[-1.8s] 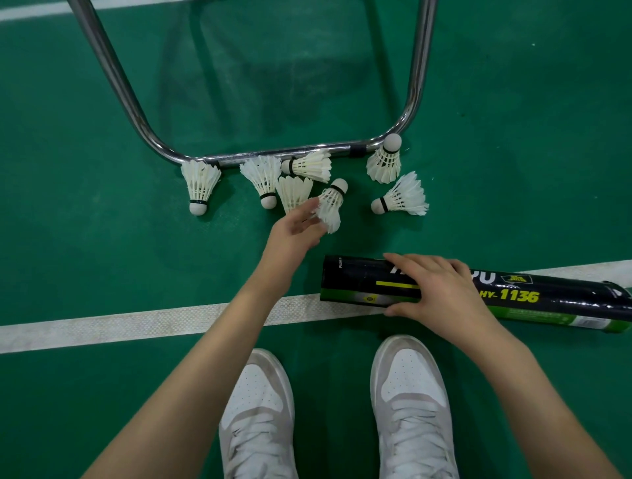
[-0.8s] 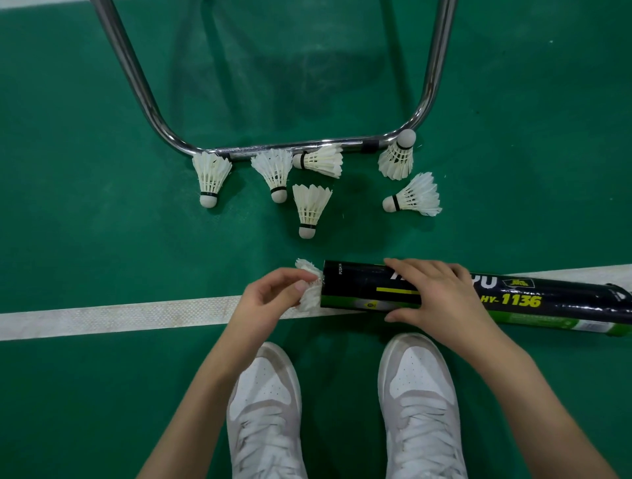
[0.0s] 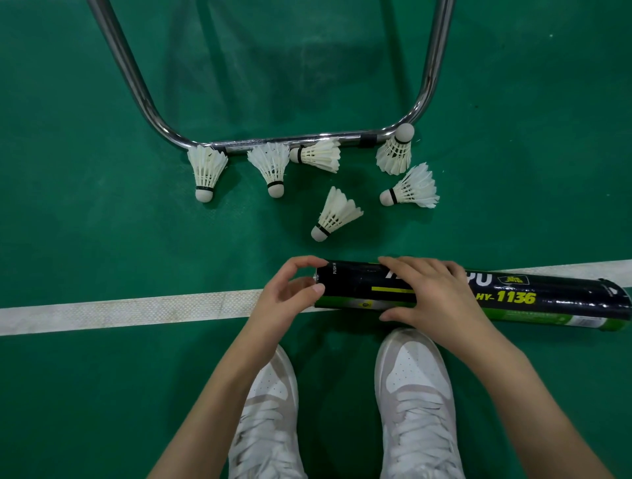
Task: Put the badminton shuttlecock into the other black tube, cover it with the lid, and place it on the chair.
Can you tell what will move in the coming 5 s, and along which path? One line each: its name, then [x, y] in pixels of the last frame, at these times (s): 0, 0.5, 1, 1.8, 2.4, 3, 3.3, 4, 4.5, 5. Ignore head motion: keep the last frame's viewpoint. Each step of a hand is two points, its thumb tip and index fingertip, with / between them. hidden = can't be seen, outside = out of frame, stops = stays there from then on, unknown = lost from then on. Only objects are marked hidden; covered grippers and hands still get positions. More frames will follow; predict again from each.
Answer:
black and green shuttlecock tube: [474, 295] [473, 297] [473, 297] [496, 295] [502, 298] [497, 298] [495, 301] [489, 301] [483, 302] [480, 301]
white feather shuttlecock: [336, 213] [336, 213] [336, 213] [336, 213] [333, 235] [312, 257] [319, 274] hidden hidden hidden
left hand: [329, 287]/[329, 266] [343, 295]/[348, 270] [354, 292]/[364, 279] [347, 235]/[360, 211] [326, 222]/[344, 195] [300, 261]/[296, 235] [310, 272]/[298, 242] [342, 291]/[334, 251] [357, 297]/[352, 250] [368, 295]/[362, 250]
right hand: [374, 309]/[376, 248] [373, 313]/[375, 251] [373, 313]/[373, 250] [398, 302]/[403, 241] [402, 303]/[408, 243] [397, 306]/[404, 247] [394, 308]/[401, 249] [387, 312]/[391, 251] [382, 312]/[386, 251] [378, 313]/[381, 250]

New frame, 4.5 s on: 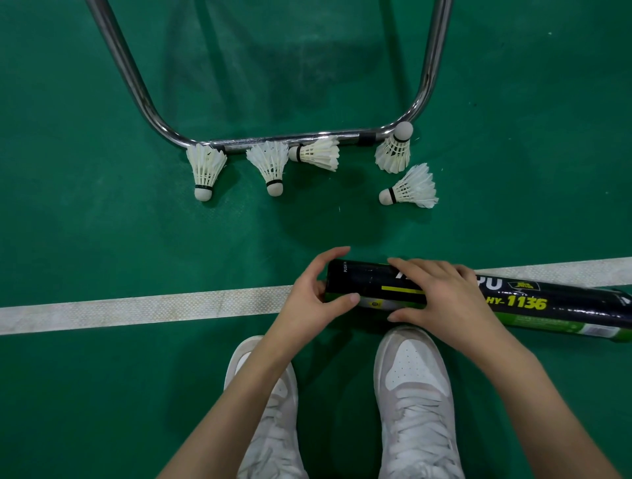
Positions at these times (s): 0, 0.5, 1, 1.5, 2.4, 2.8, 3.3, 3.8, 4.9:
black and green shuttlecock tube: [484, 299] [480, 299] [479, 284] [472, 272] [471, 273] [455, 272] [447, 275] [447, 274] [433, 264]
white feather shuttlecock: [271, 166] [271, 166] [271, 166] [272, 162] [295, 239] [293, 256] hidden hidden hidden
left hand: [357, 295]/[352, 248] [368, 294]/[362, 248] [334, 237]/[326, 201] [272, 170]/[263, 128] [294, 240]/[281, 215] [287, 248]/[289, 230] [311, 261]/[310, 232] [332, 267]/[325, 221] [205, 167]/[209, 135]
right hand: [382, 310]/[386, 249] [379, 311]/[381, 249] [379, 285]/[387, 227] [373, 275]/[381, 214] [368, 279]/[373, 220] [355, 282]/[358, 222] [348, 287]/[349, 228] [347, 289]/[347, 228] [341, 279]/[345, 216]

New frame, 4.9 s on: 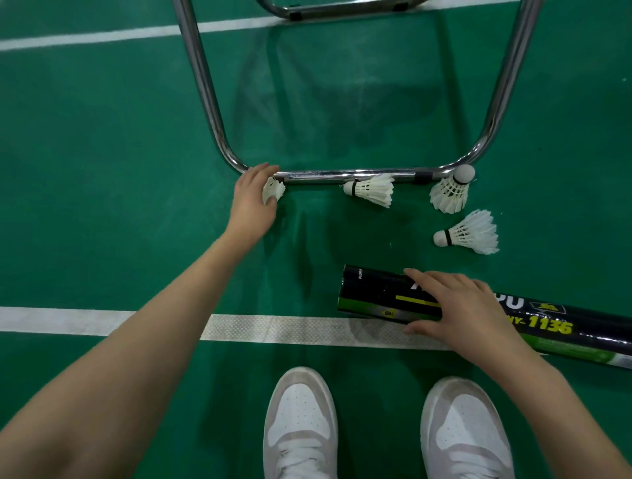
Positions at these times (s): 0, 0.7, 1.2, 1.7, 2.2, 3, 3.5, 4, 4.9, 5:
black and green shuttlecock tube: [498, 315] [503, 320] [516, 321] [518, 317] [523, 317] [588, 350] [626, 368] [627, 367] [610, 364] [608, 363]
white feather shuttlecock: [273, 190] [262, 252] [338, 275] hidden hidden hidden hidden hidden hidden hidden
white feather shuttlecock: [469, 233] [469, 233] [469, 233] [469, 233] [469, 233] [469, 233] [484, 239] [418, 245] [426, 278] [427, 276]
left hand: [268, 197]/[274, 168] [264, 223]/[275, 212] [328, 257]/[329, 240] [366, 259]/[367, 242] [393, 277]/[399, 247] [431, 260]/[434, 229] [463, 221]/[540, 207] [422, 232]/[459, 213] [438, 288]/[428, 262] [439, 285]/[433, 262]
right hand: [394, 319]/[401, 255] [395, 322]/[400, 259] [401, 321]/[409, 257] [410, 316]/[418, 254] [419, 321]/[426, 258] [467, 332]/[478, 272] [495, 342]/[509, 280] [494, 340]/[510, 279] [486, 345]/[501, 283] [484, 343]/[497, 281]

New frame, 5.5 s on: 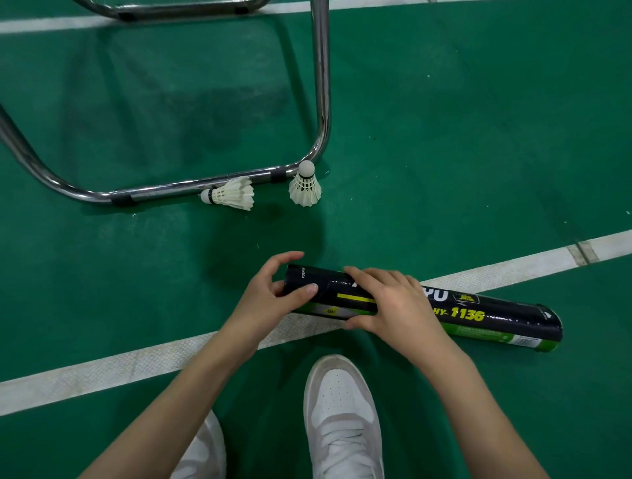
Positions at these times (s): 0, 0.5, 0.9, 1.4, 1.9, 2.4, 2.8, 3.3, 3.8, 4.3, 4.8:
white feather shuttlecock: [230, 194] [230, 194] [230, 194] [230, 194] [245, 196] [235, 187] [242, 226] [279, 271] hidden hidden hidden
left hand: [316, 287]/[307, 253] [311, 291]/[306, 249] [320, 289]/[316, 242] [285, 244]/[286, 218] [230, 210]/[255, 178] [221, 192]/[234, 169] [231, 227]/[208, 201] [277, 287]/[263, 264] [295, 294]/[278, 258] [320, 302]/[302, 252] [332, 297]/[320, 231]
right hand: [337, 319]/[343, 260] [328, 318]/[333, 259] [333, 320]/[337, 259] [335, 308]/[341, 248] [334, 306]/[340, 245] [334, 308]/[339, 247] [332, 308]/[339, 248] [332, 312]/[337, 252] [332, 315]/[337, 254] [331, 318]/[335, 256] [342, 312]/[347, 251]

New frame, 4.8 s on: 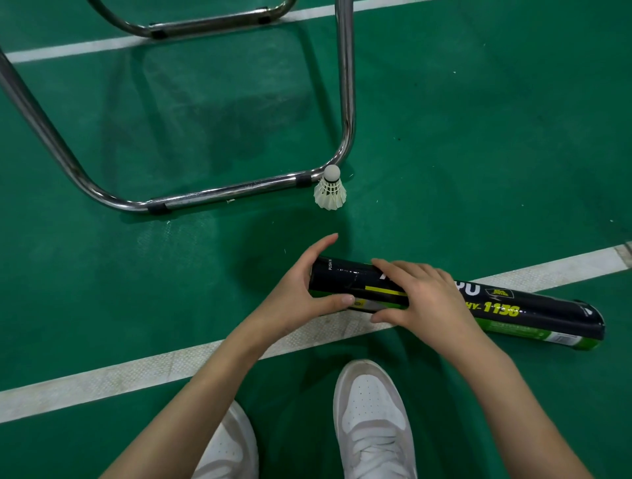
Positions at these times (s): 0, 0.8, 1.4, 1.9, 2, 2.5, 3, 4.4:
black and green shuttlecock tube: [458, 303] [459, 296] [463, 304] [456, 318] [457, 319] [442, 325] [419, 322] [261, 162]
white feather shuttlecock: [330, 189] [331, 187] [286, 237] [280, 316] [278, 319] [273, 330] hidden hidden
left hand: [354, 300]/[341, 233] [332, 191]/[331, 139] [284, 255]/[278, 196] [266, 322]/[239, 296] [263, 327]/[239, 304] [262, 325]/[240, 305] [282, 326]/[267, 294] [197, 33]/outside
right hand: [364, 314]/[369, 253] [365, 305]/[370, 242] [365, 314]/[369, 254] [366, 351]/[366, 289] [365, 347]/[363, 285] [347, 346]/[345, 282] [323, 348]/[319, 283] [218, 172]/[243, 70]

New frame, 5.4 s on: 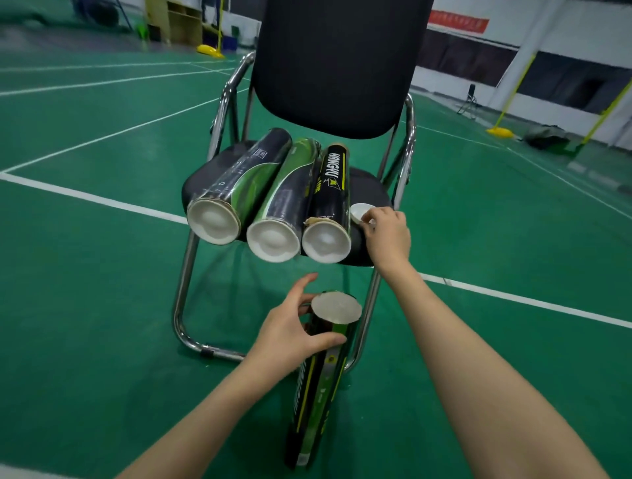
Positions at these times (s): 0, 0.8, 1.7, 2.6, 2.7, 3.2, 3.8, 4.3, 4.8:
black and green shuttlecock tube: [318, 380] [329, 415] [338, 436] [329, 461] [331, 464] [466, 394] [419, 223] [374, 195] [379, 187]
white round tube lid: [362, 213] [365, 331] [364, 357] [360, 376] [363, 385] [498, 388] [434, 299] [373, 255] [377, 243]
left hand: [344, 338]/[318, 272] [370, 374]/[358, 300] [366, 400]/[359, 323] [364, 386]/[354, 328] [350, 376]/[360, 340] [463, 388]/[468, 330] [416, 305]/[431, 253] [289, 249]/[317, 218] [324, 249]/[322, 184]
right hand: [366, 219]/[366, 217] [356, 349]/[357, 347] [349, 360]/[361, 315] [347, 374]/[359, 328] [350, 384]/[361, 334] [459, 403]/[486, 315] [424, 318]/[432, 270] [382, 254]/[386, 230] [378, 251]/[388, 214]

